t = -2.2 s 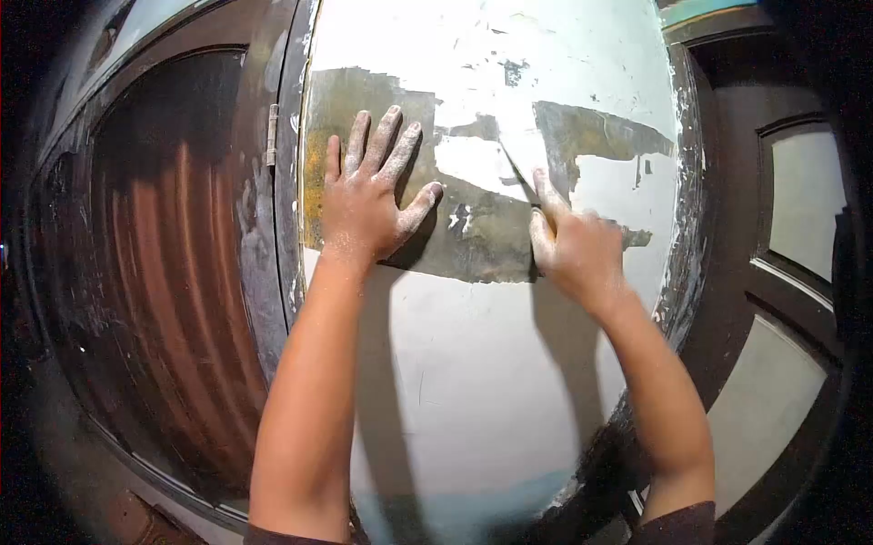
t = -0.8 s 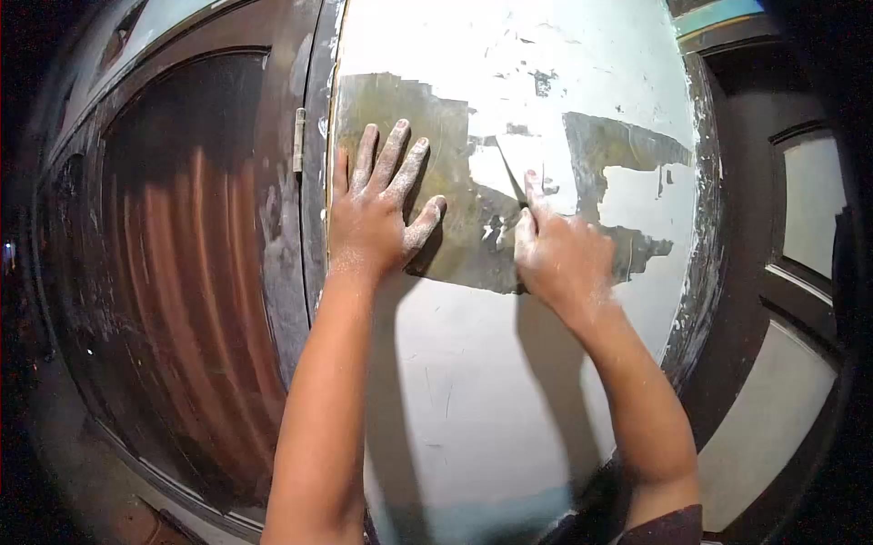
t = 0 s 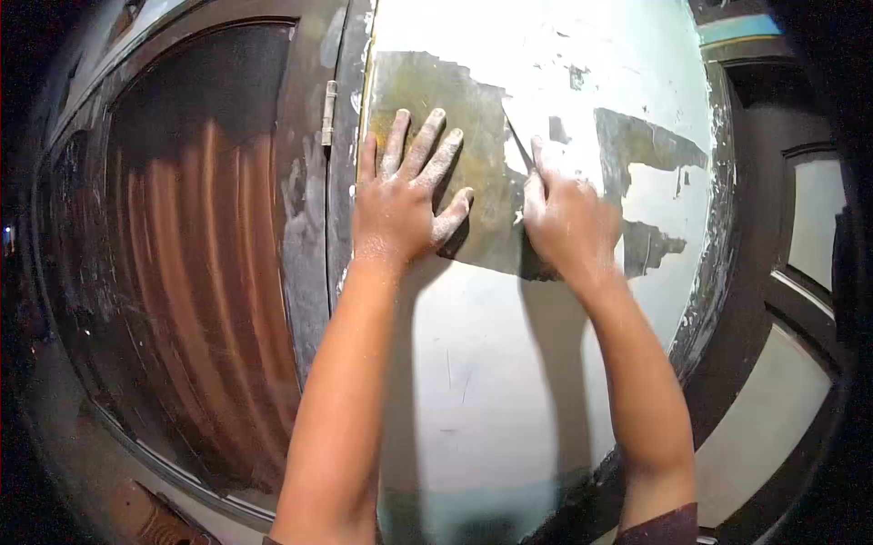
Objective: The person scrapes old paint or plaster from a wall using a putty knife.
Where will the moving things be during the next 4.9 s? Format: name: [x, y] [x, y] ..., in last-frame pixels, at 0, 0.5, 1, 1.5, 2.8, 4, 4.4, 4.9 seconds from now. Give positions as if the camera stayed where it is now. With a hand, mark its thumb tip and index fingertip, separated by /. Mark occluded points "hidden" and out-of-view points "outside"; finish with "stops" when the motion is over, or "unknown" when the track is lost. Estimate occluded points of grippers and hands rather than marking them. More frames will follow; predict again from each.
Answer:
putty knife with yellow handle: [533, 150] [542, 170] [543, 186] [541, 200] [575, 197] [596, 211] [604, 194] [599, 206]
left hand: [464, 192]/[455, 133] [461, 192]/[455, 133] [458, 190]/[454, 135] [460, 195]/[454, 138] [516, 192]/[498, 123] [511, 202]/[496, 140] stops
right hand: [537, 181]/[538, 142] [544, 203]/[544, 164] [540, 224]/[541, 187] [537, 244]/[539, 205] [571, 238]/[573, 201] [590, 248]/[595, 209] [603, 232]/[603, 191] [599, 245]/[597, 206]

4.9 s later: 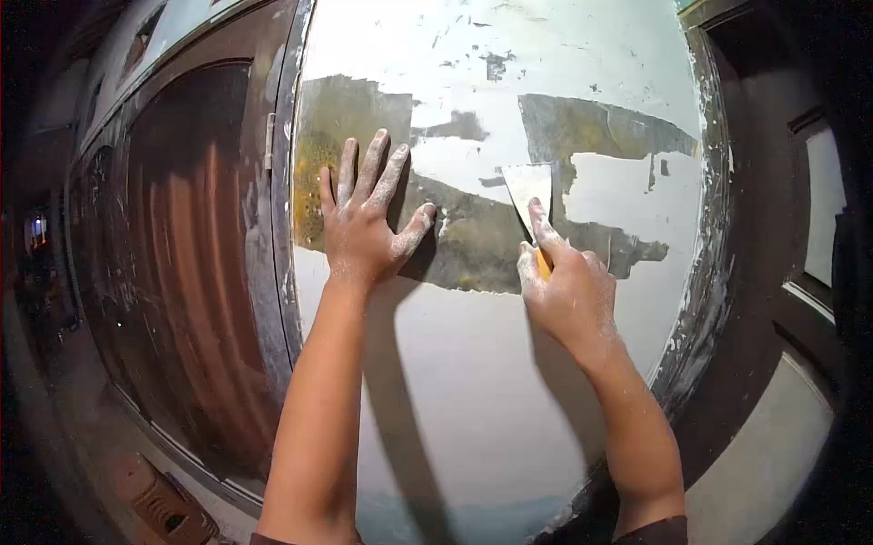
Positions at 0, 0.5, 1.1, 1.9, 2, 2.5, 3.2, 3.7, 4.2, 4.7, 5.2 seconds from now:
putty knife with yellow handle: [532, 206] [521, 162] [511, 155] [476, 135] [473, 153] [460, 125] [452, 127] [442, 156] [466, 170] [476, 169] [466, 215]
left hand: [423, 208]/[404, 148] [419, 189]/[393, 128] unknown
right hand: [529, 252]/[533, 207] [520, 201]/[526, 164] [505, 189]/[514, 170] [476, 170]/[482, 135] [469, 190]/[476, 152] [456, 167]/[465, 152] [445, 165]/[457, 134] [434, 201]/[450, 170] [462, 215]/[472, 182] [471, 214]/[480, 172] [455, 268]/[472, 218]

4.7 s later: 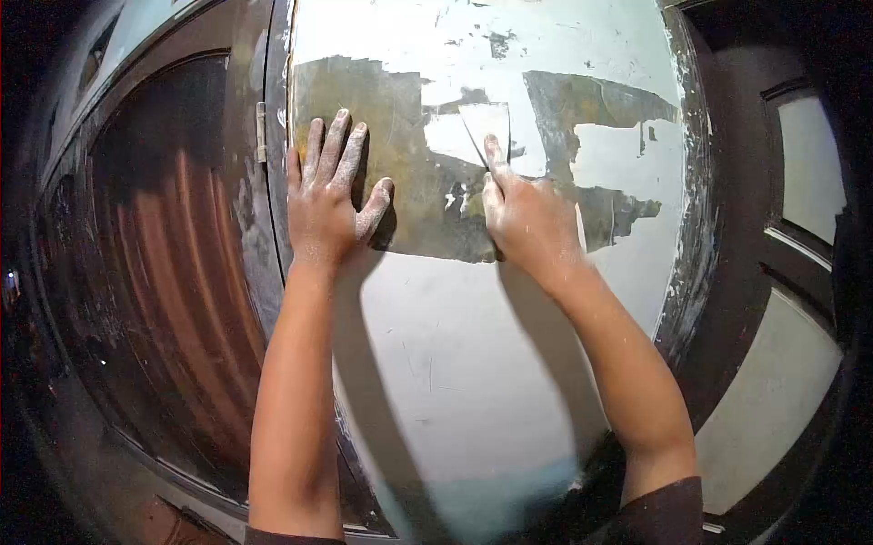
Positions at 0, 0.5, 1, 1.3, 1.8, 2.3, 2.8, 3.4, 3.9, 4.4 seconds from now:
putty knife with yellow handle: [490, 143] [484, 189] [519, 147] [527, 133] [522, 128] [511, 173] [448, 190] [407, 178] stops
left hand: [380, 181]/[360, 125] [380, 180]/[360, 124] [455, 182]/[419, 111] [449, 182]/[422, 113] unknown
right hand: [491, 187]/[491, 146] [480, 241]/[487, 191] [527, 192]/[519, 149] [535, 171]/[528, 134] [532, 163]/[526, 129] [520, 228]/[515, 166] [475, 244]/[457, 197] [524, 153]/[526, 103] stops

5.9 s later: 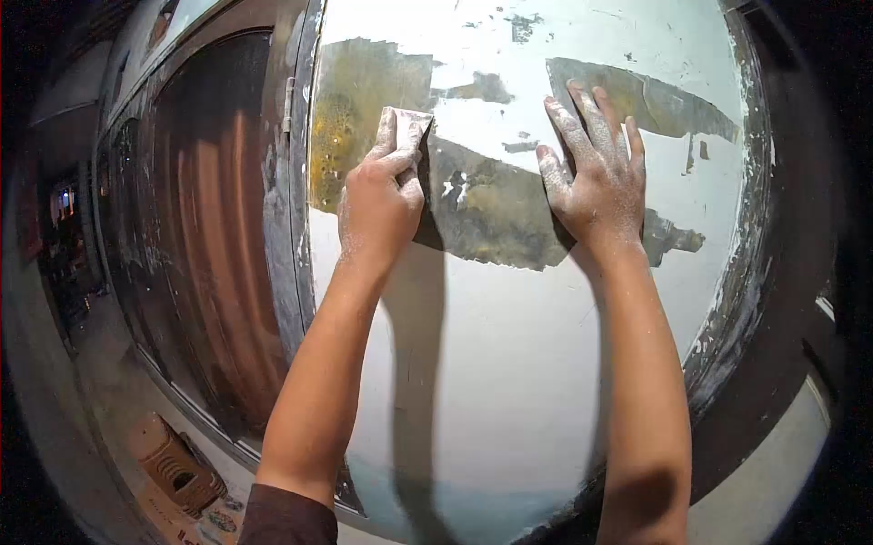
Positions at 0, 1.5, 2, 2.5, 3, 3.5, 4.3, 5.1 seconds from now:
putty knife with yellow handle: [405, 142] [411, 93] [404, 148] [409, 158] [413, 147] [410, 144] [414, 124] [415, 130]
left hand: [405, 167]/[417, 150] [412, 119]/[418, 107] [407, 177]/[410, 153] [413, 180]/[419, 147] [413, 182]/[423, 146] [410, 174]/[414, 153] [418, 152]/[426, 138] [412, 161]/[422, 140]

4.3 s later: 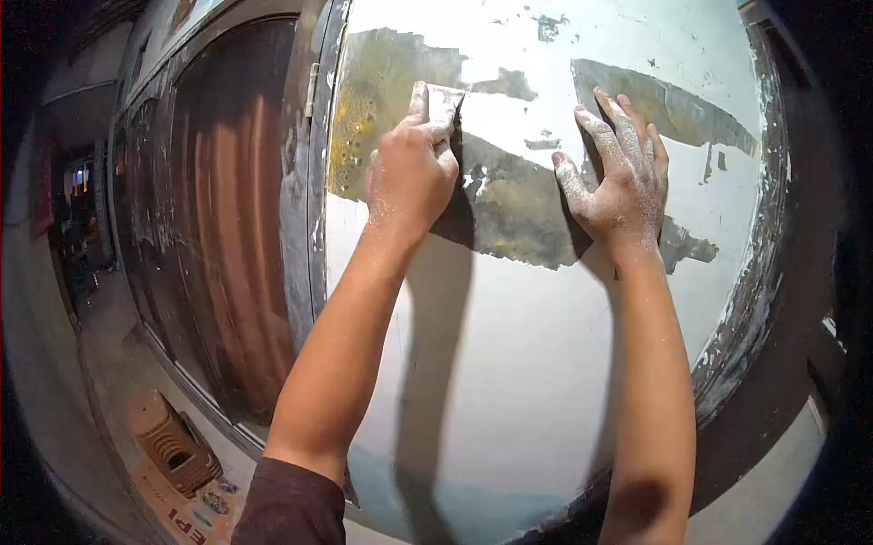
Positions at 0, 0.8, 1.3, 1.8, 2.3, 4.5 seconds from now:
putty knife with yellow handle: [438, 116] [438, 122] [441, 112] [434, 121] [434, 131] [432, 172]
left hand: [440, 144]/[449, 130] [433, 152]/[444, 132] [423, 148]/[436, 128] [428, 155]/[439, 136] [428, 161]/[437, 146] [434, 199]/[443, 162]

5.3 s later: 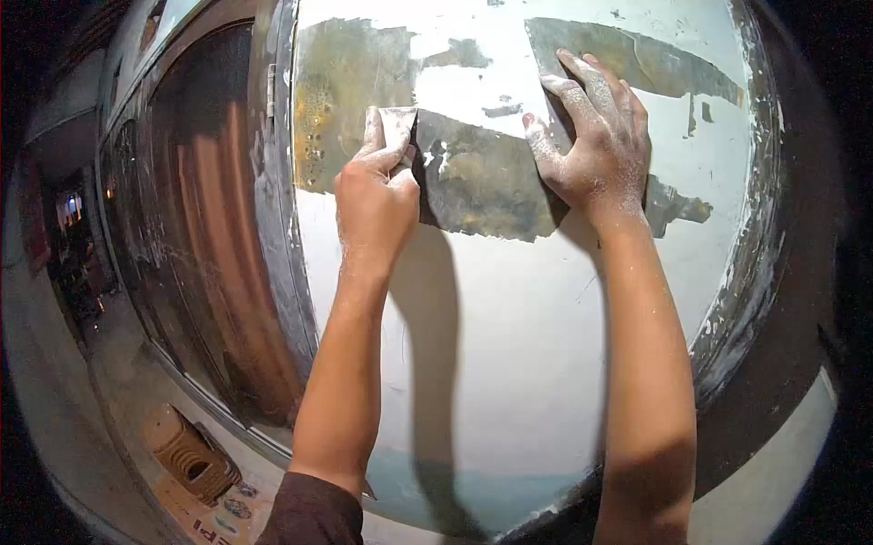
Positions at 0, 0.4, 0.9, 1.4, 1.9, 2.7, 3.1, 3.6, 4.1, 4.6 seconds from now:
putty knife with yellow handle: [394, 140] [393, 131] [393, 118] [395, 105] [401, 95] [397, 137] [396, 130] [396, 117] [404, 94] [394, 146]
left hand: [398, 170]/[403, 140] [395, 157]/[402, 132] [393, 145]/[403, 129] [391, 134]/[399, 129] [396, 126]/[401, 112] [396, 169]/[401, 142] [398, 162]/[406, 140] [390, 148]/[402, 134] [399, 124]/[406, 116] [395, 174]/[403, 142]

